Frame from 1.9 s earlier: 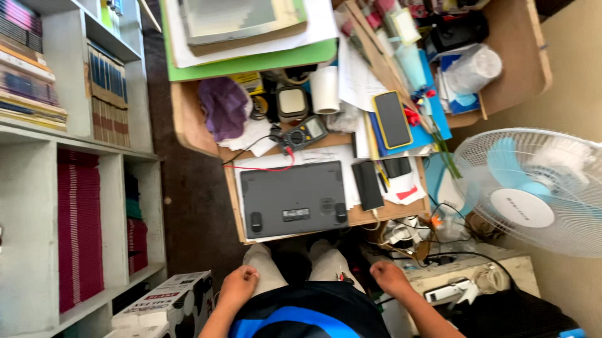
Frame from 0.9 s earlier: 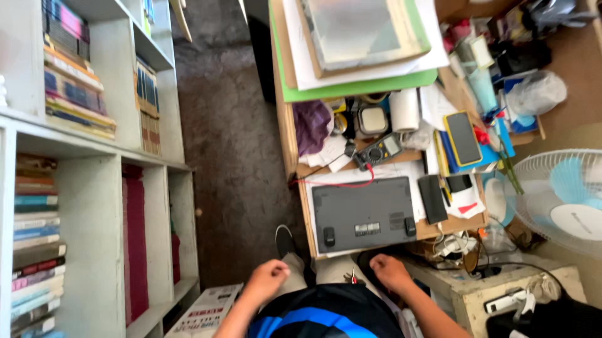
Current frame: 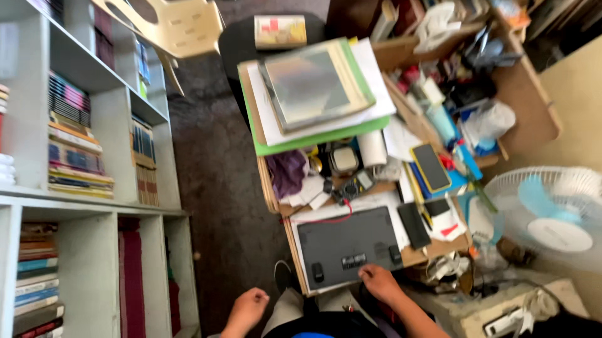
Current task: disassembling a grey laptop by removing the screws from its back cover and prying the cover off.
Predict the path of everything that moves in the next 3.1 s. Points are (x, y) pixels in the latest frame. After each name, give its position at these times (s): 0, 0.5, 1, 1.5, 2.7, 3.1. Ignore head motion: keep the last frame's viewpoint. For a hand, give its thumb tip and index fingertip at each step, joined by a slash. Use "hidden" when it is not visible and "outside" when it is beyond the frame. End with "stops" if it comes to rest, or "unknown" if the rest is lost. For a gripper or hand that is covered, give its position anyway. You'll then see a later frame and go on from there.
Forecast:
left hand: (267, 298)/(267, 299) (299, 330)/(296, 331) outside/(324, 268) (418, 243)/(406, 186) (345, 311)/(333, 305) unknown
right hand: (362, 274)/(360, 276) (351, 316)/(347, 316) outside/(511, 263) (325, 274)/(311, 225) outside unknown

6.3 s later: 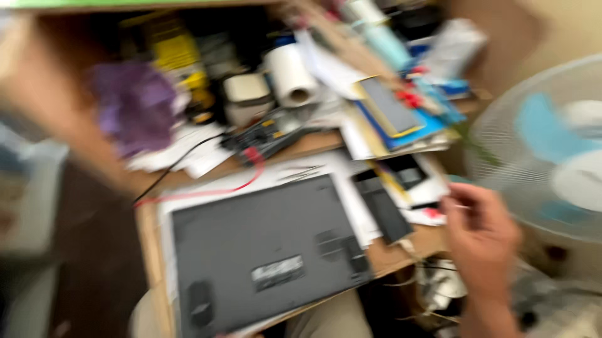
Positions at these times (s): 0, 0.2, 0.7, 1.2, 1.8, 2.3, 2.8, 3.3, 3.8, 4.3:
black precision screwdriver: (430, 206) (374, 243) (347, 265) (490, 239) (474, 242) hidden hidden hidden (389, 280) (376, 258)
black smartphone with white cable: (381, 206) (381, 206) (381, 206) (381, 206) (381, 206) (381, 206) (373, 199) (357, 176) (357, 181) (357, 181)
right hand: (447, 199)/(448, 188) (389, 227)/(386, 221) (339, 281)/(336, 246) (483, 228)/(484, 217) (472, 226)/(466, 219) (439, 236)/(445, 219) (375, 234)/(396, 209) (366, 206)/(379, 188) (375, 280)/(371, 262) (357, 265)/(360, 245)

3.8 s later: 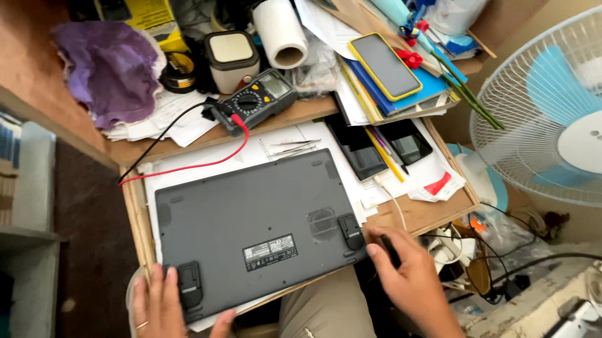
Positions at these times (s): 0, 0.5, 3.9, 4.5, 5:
black precision screwdriver: (389, 250) (373, 231) (337, 57) (358, 87) (350, 91)
digital multimeter with leads: (254, 100) (254, 100) (254, 100) (261, 94) (88, 19)
metal tweezers set: (294, 146) (294, 146) (320, 72) (341, 100) (332, 112)
right hand: (375, 249)/(370, 232) (355, 235)/(359, 216) (321, 62)/(321, 66) (344, 90)/(347, 91) (335, 96)/(333, 93)

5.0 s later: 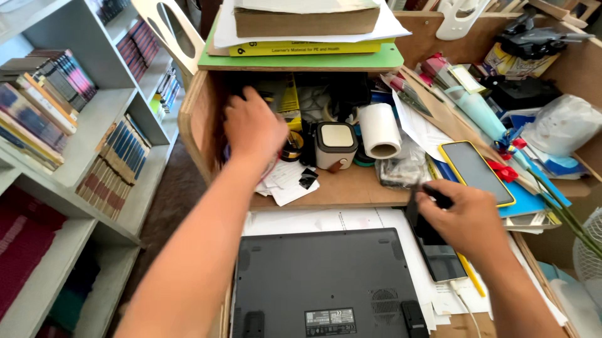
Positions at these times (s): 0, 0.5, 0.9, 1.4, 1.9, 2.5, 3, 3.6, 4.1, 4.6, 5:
black precision screwdriver: (436, 196) (440, 231) (443, 262) (447, 305) outside outside outside outside outside outside outside
digital multimeter with leads: (246, 108) (244, 106) (245, 129) stops
metal tweezers set: (413, 207) (328, 173) (332, 178) (343, 183) stops
left hand: (278, 118)/(252, 96) (272, 118)/(251, 99) (281, 178)/(265, 152) outside outside outside outside outside outside outside outside
right hand: (421, 197)/(418, 193) (347, 183)/(346, 177) (346, 190)/(343, 180) (454, 307)/(445, 294) outside/(491, 328) outside outside outside outside outside outside

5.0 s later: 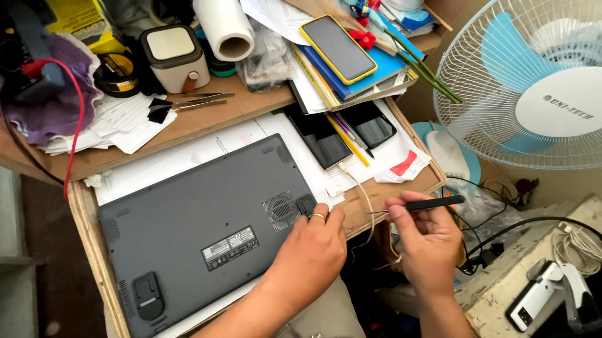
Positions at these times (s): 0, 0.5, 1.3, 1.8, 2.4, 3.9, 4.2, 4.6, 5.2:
black precision screwdriver: (423, 205) (444, 203) (512, 206) (453, 201) (289, 237) (250, 277) (250, 270) (257, 261) (298, 241)
left hand: (329, 237)/(331, 244) (341, 239)/(336, 238) (394, 192)/(392, 195) (335, 199)/(337, 199) (215, 281)/(231, 256) (248, 275)/(238, 280) (247, 284)/(238, 275) (239, 279)/(239, 280) (242, 274)/(243, 275)
right hand: (394, 206)/(401, 195) (415, 203)/(423, 194) (484, 198)/(495, 192) (423, 201)/(440, 185) (274, 256)/(303, 205) (228, 288)/(226, 266) (242, 279)/(230, 260) (247, 275)/(242, 254) (274, 257)/(277, 231)

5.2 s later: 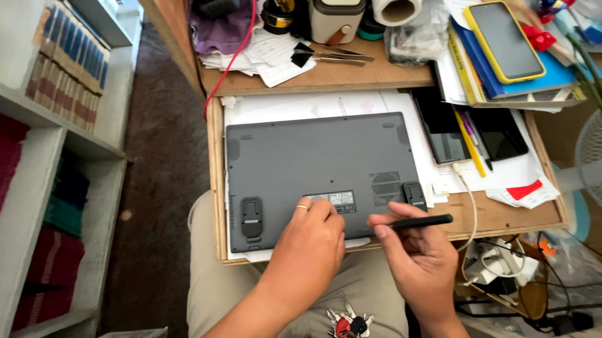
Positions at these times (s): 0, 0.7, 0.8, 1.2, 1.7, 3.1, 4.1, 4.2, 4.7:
black precision screwdriver: (412, 223) (261, 224) (245, 229) (227, 246) (197, 268) (246, 232) (308, 222) (334, 223) (417, 242)
left hand: (338, 233)/(337, 234) (233, 258)/(219, 238) (232, 258)/(221, 243) (225, 256)/(220, 247) (222, 258)/(219, 247) (225, 257)/(222, 245) (231, 257)/(223, 258) (232, 255)/(225, 251) (371, 219)/(366, 235)
right hand: (380, 229)/(392, 206) (250, 243)/(271, 196) (238, 243)/(250, 203) (229, 252)/(223, 235) (202, 263)/(180, 259) (236, 247)/(228, 225) (291, 239)/(287, 222) (314, 237)/(310, 230) (382, 233)/(384, 228)

